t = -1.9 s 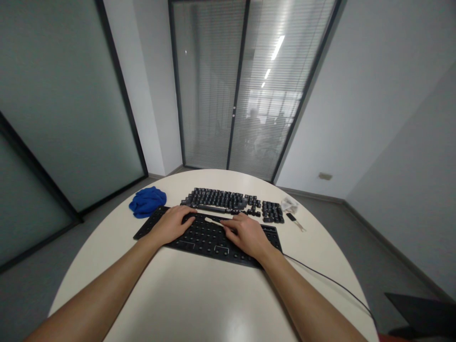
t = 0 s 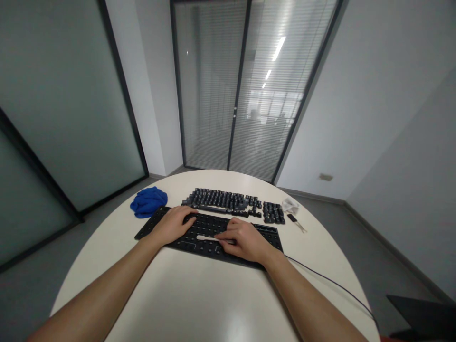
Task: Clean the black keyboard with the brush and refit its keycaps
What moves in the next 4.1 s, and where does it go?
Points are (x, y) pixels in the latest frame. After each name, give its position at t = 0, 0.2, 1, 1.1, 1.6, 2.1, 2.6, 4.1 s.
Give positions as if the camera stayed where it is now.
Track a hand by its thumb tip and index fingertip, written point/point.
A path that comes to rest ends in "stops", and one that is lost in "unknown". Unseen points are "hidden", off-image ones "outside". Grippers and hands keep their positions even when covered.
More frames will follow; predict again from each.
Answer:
small white cleaning brush: (211, 238) (210, 240) (209, 244) (210, 244) (211, 231) (220, 221) stops
right hand: (222, 242)/(214, 240) (221, 244)/(214, 241) (220, 248)/(213, 248) (220, 246)/(213, 247) (221, 236)/(216, 233) (227, 226)/(223, 224) stops

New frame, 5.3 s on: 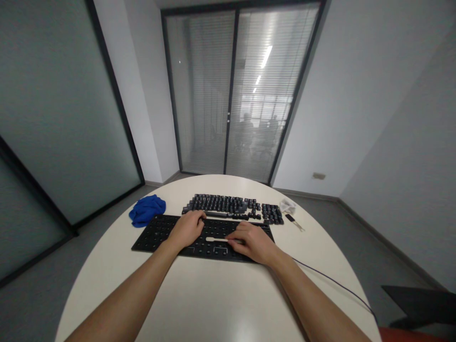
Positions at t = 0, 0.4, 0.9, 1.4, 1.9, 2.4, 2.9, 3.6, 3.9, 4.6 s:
small white cleaning brush: (220, 240) (219, 248) (221, 248) (221, 241) (226, 231) (231, 225) (235, 224) (234, 227) (235, 229) (233, 233)
right hand: (230, 242)/(226, 242) (230, 249)/(225, 249) (231, 249)/(226, 249) (232, 243)/(228, 243) (235, 234)/(232, 234) (238, 228)/(236, 230) (242, 226)/(241, 230) (243, 230)/(241, 232) (244, 231)/(242, 233) (245, 236)/(240, 238)

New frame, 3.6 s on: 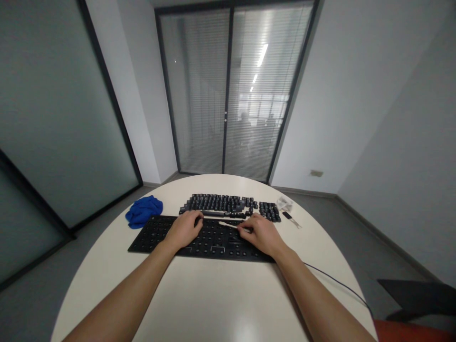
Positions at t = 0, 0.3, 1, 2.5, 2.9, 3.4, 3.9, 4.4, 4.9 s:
small white cleaning brush: (232, 226) (232, 228) (230, 232) (234, 248) (238, 241) (239, 231) (239, 223) (239, 227) (233, 236)
left hand: (201, 220)/(204, 219) (201, 220)/(204, 219) (201, 220)/(203, 219) (201, 220)/(204, 219) (201, 220)/(204, 219) (201, 220)/(204, 219) (202, 221)/(205, 219) (200, 222)/(205, 222) (192, 223)/(199, 222)
right hand: (240, 228)/(238, 231) (241, 229)/(239, 232) (242, 234)/(237, 236) (247, 248)/(243, 250) (249, 242)/(247, 242) (249, 233)/(247, 235) (248, 227)/(243, 226) (248, 229)/(243, 230) (242, 237)/(238, 237)

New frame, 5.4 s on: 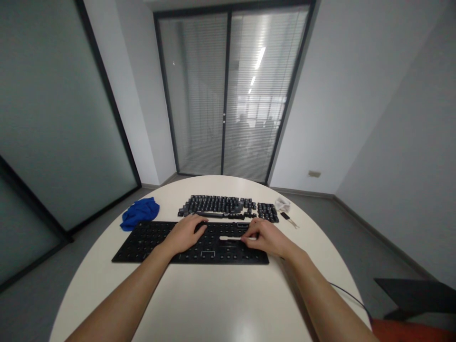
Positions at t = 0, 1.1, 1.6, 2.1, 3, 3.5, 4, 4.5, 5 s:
small white cleaning brush: (234, 238) (236, 227) (235, 225) (238, 224) (241, 226) (241, 231) (241, 235) (241, 238) (238, 246)
right hand: (244, 239)/(240, 241) (244, 229)/(242, 232) (243, 227)/(242, 230) (244, 226)/(242, 228) (249, 230)/(247, 233) (253, 237)/(249, 238) (253, 240)/(252, 242) (253, 243)/(252, 244) (253, 251)/(251, 252)

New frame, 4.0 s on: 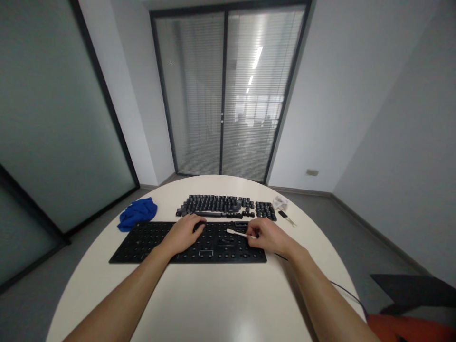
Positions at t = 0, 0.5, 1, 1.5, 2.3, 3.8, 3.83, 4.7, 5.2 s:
small white cleaning brush: (240, 234) (240, 237) (237, 245) (236, 249) (241, 253) (236, 229) (236, 229) (236, 233) (232, 231)
black keyboard base without keycaps: (192, 241) (192, 241) (192, 241) (192, 241) (192, 241) (180, 243) (181, 243) (181, 242) (176, 243)
right hand: (252, 239)/(251, 240) (252, 242)/(251, 242) (252, 249)/(250, 250) (251, 253)/(248, 254) (256, 256)/(252, 257) (247, 233)/(235, 230) (247, 233)/(235, 231) (248, 239)/(236, 235) (242, 236)/(230, 233)

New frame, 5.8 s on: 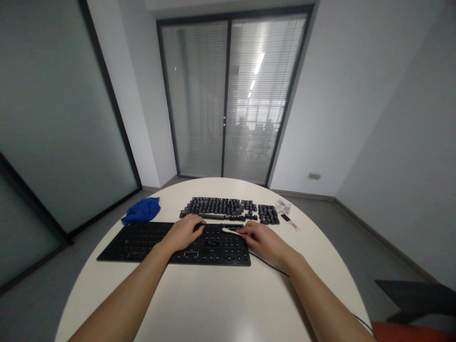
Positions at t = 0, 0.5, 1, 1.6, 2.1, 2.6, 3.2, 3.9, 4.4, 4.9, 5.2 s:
small white cleaning brush: (235, 233) (237, 235) (236, 243) (237, 253) (239, 256) (241, 254) (241, 244) (240, 235) (242, 231) (244, 232) (244, 234)
right hand: (244, 236)/(235, 234) (247, 239)/(237, 237) (246, 245)/(236, 245) (246, 254)/(240, 256) (251, 259)/(246, 261) (254, 257)/(249, 259) (251, 246)/(248, 249) (248, 238)/(243, 239) (249, 233)/(245, 235) (252, 235)/(247, 236) (253, 238)/(250, 240)

